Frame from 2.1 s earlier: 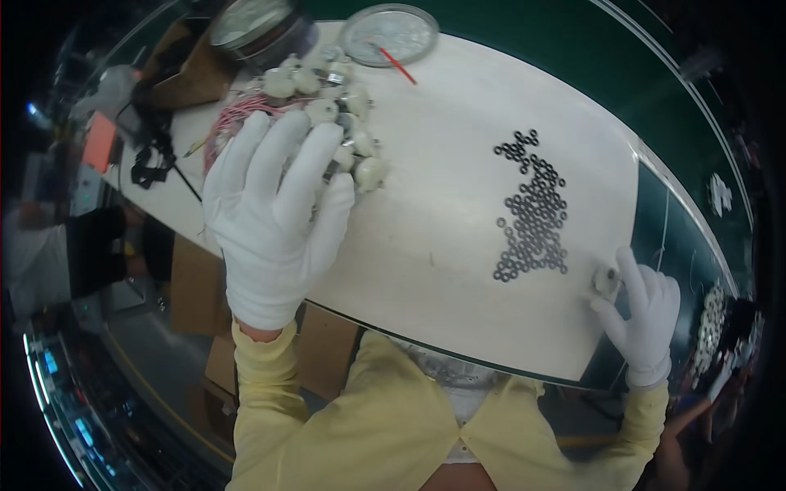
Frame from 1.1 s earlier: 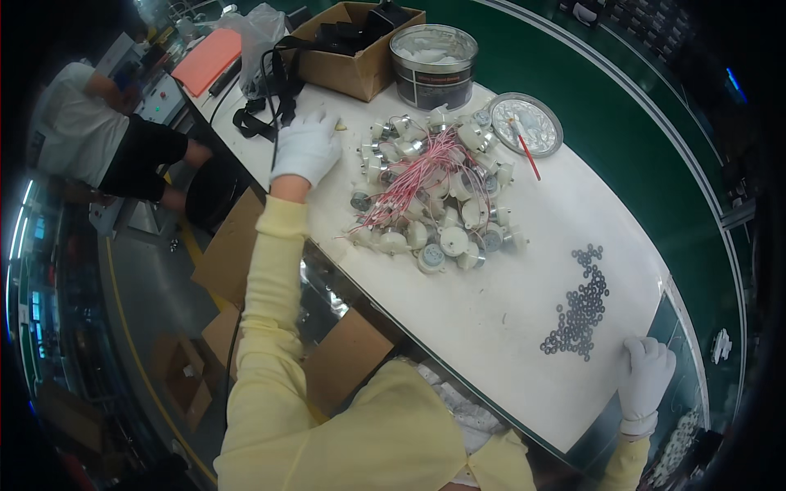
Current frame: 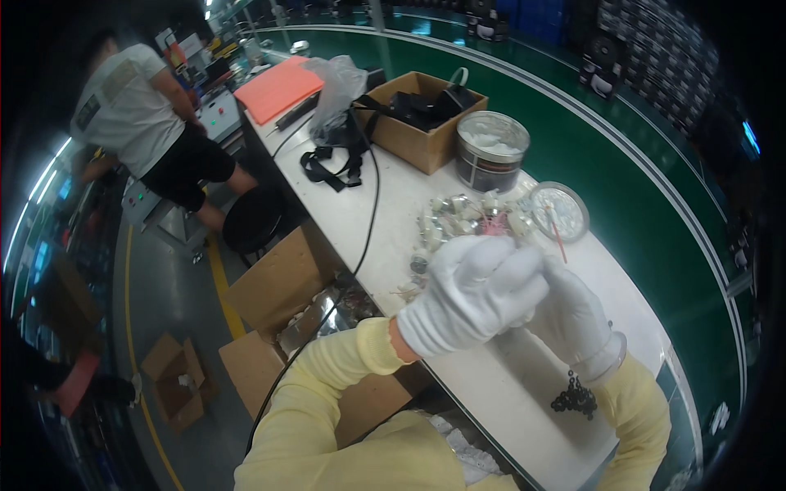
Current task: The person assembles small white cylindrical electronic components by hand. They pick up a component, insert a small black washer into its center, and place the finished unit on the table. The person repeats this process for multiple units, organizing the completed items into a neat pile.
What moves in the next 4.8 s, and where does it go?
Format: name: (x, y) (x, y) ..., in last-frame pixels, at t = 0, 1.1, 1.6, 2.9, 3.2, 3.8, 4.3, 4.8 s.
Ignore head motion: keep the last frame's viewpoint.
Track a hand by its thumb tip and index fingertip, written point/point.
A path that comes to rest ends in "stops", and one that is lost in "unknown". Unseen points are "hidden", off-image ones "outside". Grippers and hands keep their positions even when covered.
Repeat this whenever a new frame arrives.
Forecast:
bundle of white motors with pink wires: (467, 227) (486, 258) (476, 256) stops
left hand: (528, 293)/(542, 280) (481, 254)/(465, 234) (478, 270)/(468, 246) stops
right hand: (550, 255)/(516, 265) (519, 256)/(507, 250) (501, 257)/(504, 262) (491, 265)/(503, 274) (492, 266)/(504, 277) (491, 265)/(504, 277) (492, 271)/(505, 280) (491, 277)/(503, 288)

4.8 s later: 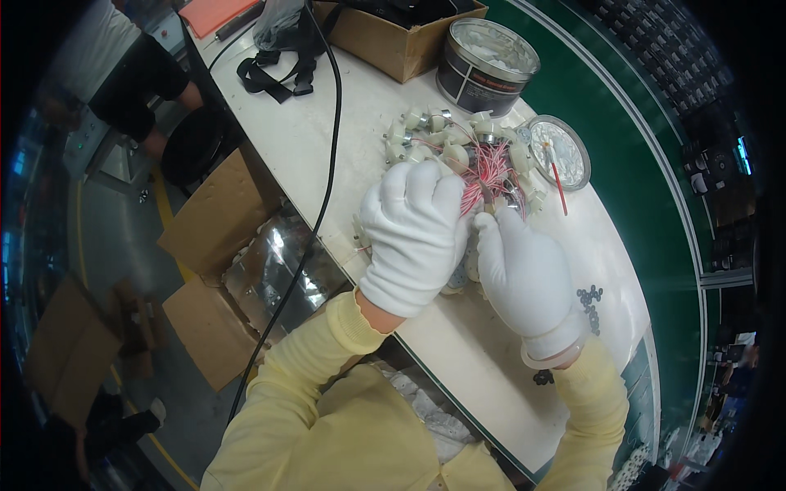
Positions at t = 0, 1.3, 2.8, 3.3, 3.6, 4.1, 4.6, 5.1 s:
bundle of white motors with pink wires: (467, 193) (466, 196) (468, 201) (472, 200) (471, 198) (464, 198) (461, 196) (456, 227)
small cutting blade: (488, 200) (492, 222) hidden hidden hidden hidden hidden (347, 21)
left hand: (460, 212)/(457, 182) (459, 210)/(453, 184) (458, 199)/(451, 180) (460, 200)/(459, 175) (453, 184)/(447, 177) (449, 171)/(439, 169) (456, 184)/(441, 180) (470, 200)/(465, 183)
right hand: (479, 223)/(492, 238) (512, 218)/(515, 216) (488, 183)/(494, 173) (489, 191)/(498, 180) (484, 193)/(495, 182) (484, 183)/(490, 172) (467, 158)/(475, 153) (380, 30)/(393, 34)

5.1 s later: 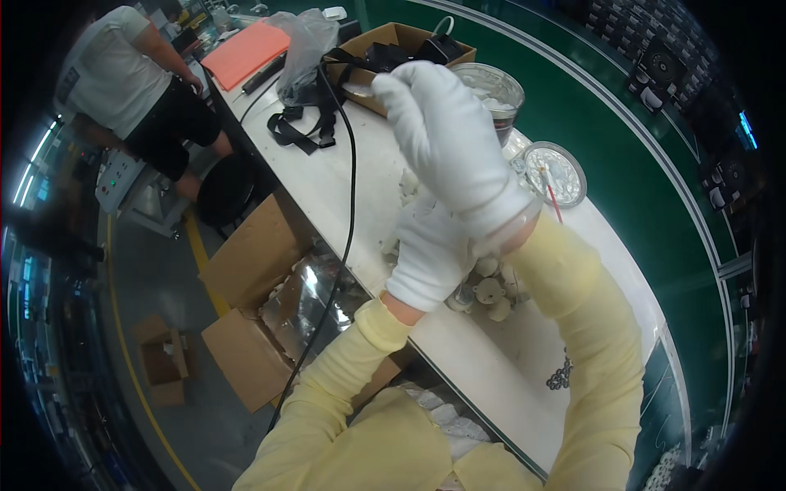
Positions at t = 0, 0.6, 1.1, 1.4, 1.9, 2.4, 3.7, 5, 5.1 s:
bundle of white motors with pink wires: (467, 252) (470, 229) (483, 216) (483, 215) (458, 229) (457, 226) (453, 224) (453, 232) (456, 234)
small cutting blade: (359, 90) hidden hidden hidden (403, 138) (403, 138) (403, 138) (403, 138) hidden
white cylindrical motor: hidden hidden hidden hidden hidden hidden (555, 277) (697, 395) (705, 405)
left hand: (477, 227)/(471, 212) (494, 215)/(473, 212) (517, 110)/(484, 127) (499, 138)/(487, 136) (407, 177)/(398, 160) (439, 212)/(436, 173) (488, 345)/(506, 321) (437, 174)/(431, 130) (448, 146)/(445, 104)
right hand: (384, 95)/(395, 94) (490, 124)/(472, 92) (649, 385)/(658, 299) (541, 262)/(559, 194) (486, 289)/(490, 247) (461, 253)/(476, 234) (523, 306)/(529, 274) unknown

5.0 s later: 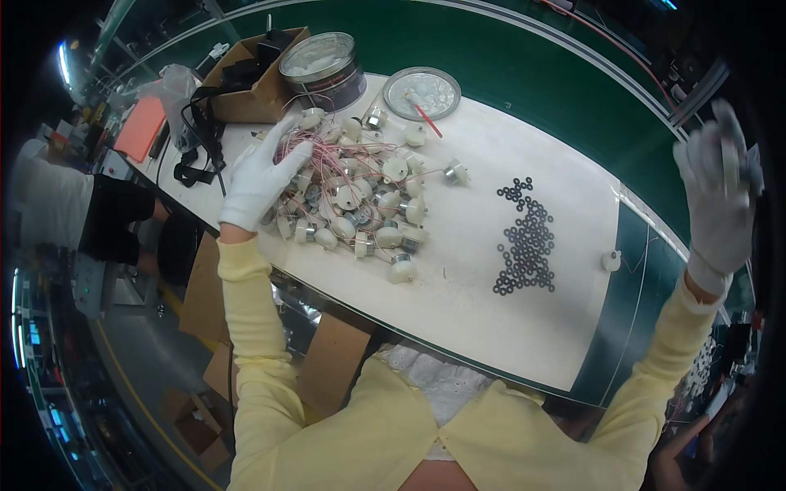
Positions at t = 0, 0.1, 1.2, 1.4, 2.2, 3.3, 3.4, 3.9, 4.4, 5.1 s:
bundle of white motors with pink wires: (348, 190) (345, 190) (340, 181) (329, 181) (330, 183) (315, 179) (318, 179) (310, 177) (307, 174) (314, 172)
white cylindrical motor: (688, 242) (706, 250) (614, 326) (610, 319) stops
left hand: (303, 148)/(287, 116) (293, 122)/(283, 89) (298, 145)/(303, 116) (273, 119)/(282, 92) (263, 112)/(264, 63) (230, 131)/(242, 94) (227, 100)/(237, 59) (222, 82)/(223, 60) (220, 125)/(225, 105) (194, 89)/(210, 57)

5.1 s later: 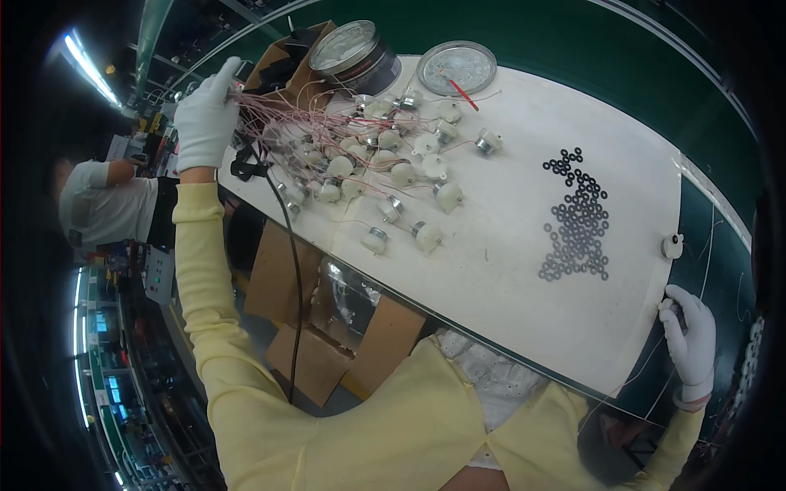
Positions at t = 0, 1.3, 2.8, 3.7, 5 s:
bundle of white motors with pink wires: (360, 160) (356, 162) (384, 177) stops
white cylindrical motor: (668, 308) (666, 305) (660, 303) (627, 289) (606, 294)
left hand: (229, 98)/(236, 68) (225, 79)/(242, 50) (457, 137)/(443, 123) (509, 278)/(504, 254) (495, 324)/(496, 290)
right hand: (668, 314)/(670, 292) (665, 313)/(668, 287) (658, 315)/(666, 288) (630, 293)/(626, 267) (601, 299)/(616, 279)

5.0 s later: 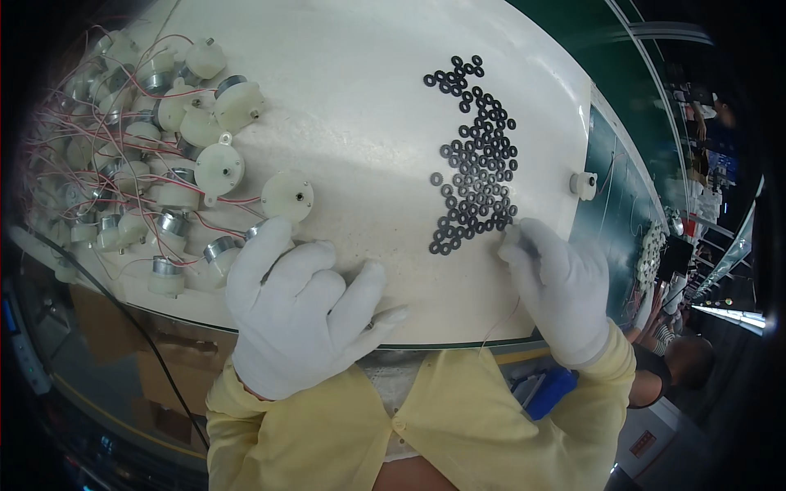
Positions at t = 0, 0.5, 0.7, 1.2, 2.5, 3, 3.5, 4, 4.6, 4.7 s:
white cylindrical motor: (512, 244) (532, 259) (534, 258) (544, 257) (556, 245) (568, 248) (596, 206) stops
white cylindrical motor: hidden hidden hidden hidden hidden hidden hidden hidden (549, 324) (539, 290)
small black washer: hidden (528, 244) (528, 245) (531, 249) hidden (580, 245) (604, 202) stops
left hand: (377, 311)/(370, 277) (373, 313)/(367, 277) (371, 313)/(366, 278) (370, 318)/(364, 279) (370, 311)/(365, 274) (360, 309)/(360, 274) (376, 341)/(350, 296) (416, 414)/(411, 338) (322, 205)/(314, 157) (298, 199)/(301, 161)
right hand: (505, 249)/(526, 229) (528, 278)/(537, 253) (528, 274)/(541, 251) (542, 272)/(550, 251) (560, 244)/(560, 226) (560, 258)/(585, 231) (588, 235)/(614, 202) (382, 381)/(383, 372) (575, 348)/(563, 312) (536, 300)/(538, 267)

